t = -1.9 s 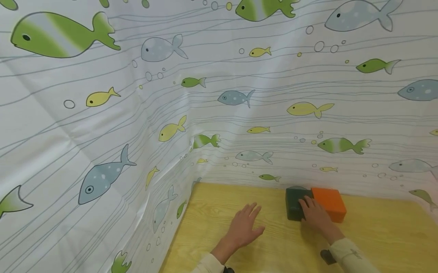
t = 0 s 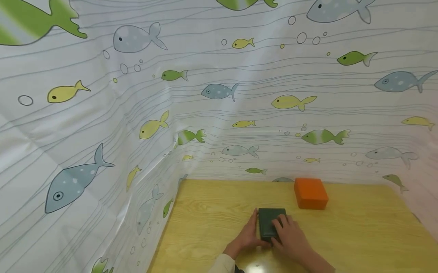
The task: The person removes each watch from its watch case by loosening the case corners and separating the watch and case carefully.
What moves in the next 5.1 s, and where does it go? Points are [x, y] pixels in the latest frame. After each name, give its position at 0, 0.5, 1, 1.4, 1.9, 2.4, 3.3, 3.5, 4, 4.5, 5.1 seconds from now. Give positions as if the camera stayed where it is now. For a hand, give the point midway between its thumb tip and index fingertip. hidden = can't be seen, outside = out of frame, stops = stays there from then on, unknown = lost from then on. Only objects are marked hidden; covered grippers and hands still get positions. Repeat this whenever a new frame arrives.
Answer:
right hand: [269, 233] [271, 232] [270, 233] [271, 236] [272, 232] [271, 230] [273, 209] [274, 208] [279, 204] [280, 204] [278, 225]

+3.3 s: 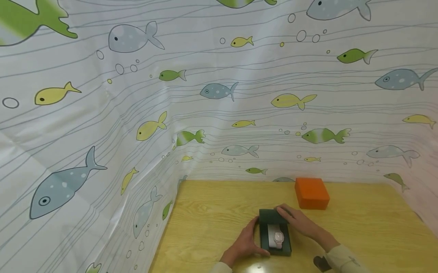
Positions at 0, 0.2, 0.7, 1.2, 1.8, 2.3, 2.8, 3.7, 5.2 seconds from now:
pink wristwatch: [279, 238] [279, 238] [279, 238] [279, 238] [279, 238] hidden hidden [280, 232] [284, 228]
left hand: [262, 235] [262, 235] [262, 235] [262, 235] [262, 234] [261, 234] [262, 235] [256, 222] [265, 224]
right hand: [273, 210] [275, 209] [279, 205] [280, 205] [279, 226] [271, 232] [271, 232] [269, 228] [274, 225]

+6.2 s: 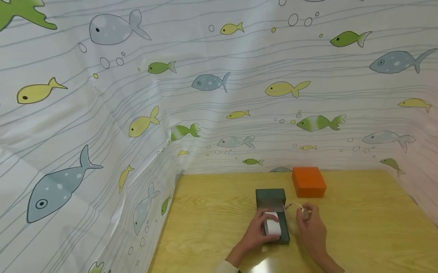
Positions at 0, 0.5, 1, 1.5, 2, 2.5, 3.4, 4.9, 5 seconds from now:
dark green watch case: [272, 217] [272, 217] [272, 217] [272, 217] [272, 216] [272, 216] [265, 211] [252, 194] [252, 193]
pink wristwatch: [303, 211] [306, 214] [297, 225] [294, 227] [295, 227] [293, 228] [285, 224] [268, 202] [268, 202]
white watch cushion: [272, 224] [272, 224] [273, 225] [273, 224] [273, 224] [272, 223] [266, 218] [253, 199] [253, 199]
left hand: [275, 229] [272, 223] [271, 226] [271, 225] [268, 223] [268, 226] [263, 226] [249, 208] [249, 208]
right hand: [299, 211] [304, 213] [292, 224] [290, 229] [291, 228] [291, 231] [282, 226] [266, 209] [266, 209]

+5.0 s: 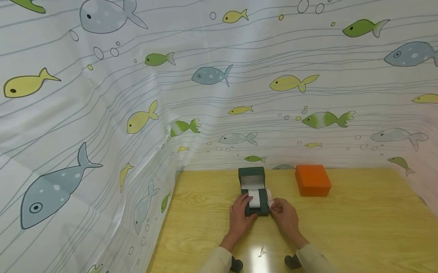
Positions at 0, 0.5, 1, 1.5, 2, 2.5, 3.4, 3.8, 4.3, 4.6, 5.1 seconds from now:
orange watch case: [313, 180] [313, 180] [313, 180] [312, 180] [312, 184] [309, 190] [304, 207] [301, 215] [296, 223] [291, 229] [292, 231]
left hand: [251, 207] [249, 205] [249, 205] [249, 205] [251, 206] [252, 206] [262, 217] [266, 226] [271, 227] [273, 230] [277, 235]
right hand: [268, 208] [267, 208] [282, 199] [303, 184] [302, 188] [301, 194] [291, 198] [286, 202] [280, 210] [279, 215] [281, 217]

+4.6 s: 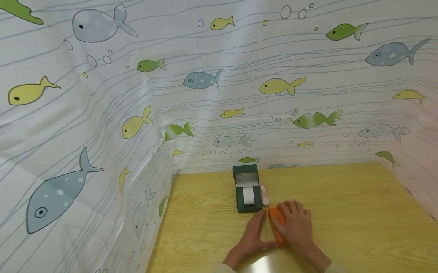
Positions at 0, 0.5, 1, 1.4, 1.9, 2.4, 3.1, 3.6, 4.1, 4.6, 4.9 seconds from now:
right hand: [274, 213] [276, 215] [279, 221] [281, 231] [283, 234] [284, 232] [284, 226] [283, 221] [282, 214] [283, 208] [282, 205]

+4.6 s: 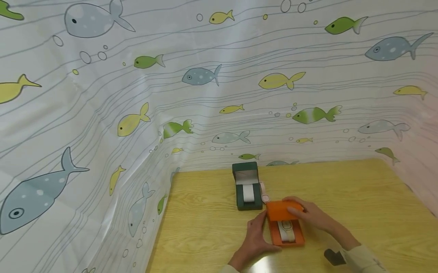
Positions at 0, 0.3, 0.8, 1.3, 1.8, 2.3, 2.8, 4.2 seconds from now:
white watch cushion: [283, 232] [283, 232] [283, 232] [283, 232] [279, 223] [279, 223] [281, 220] [276, 225]
right hand: [283, 205] [283, 201] [287, 198] [286, 219] [278, 225] [281, 225] [279, 222] [272, 224]

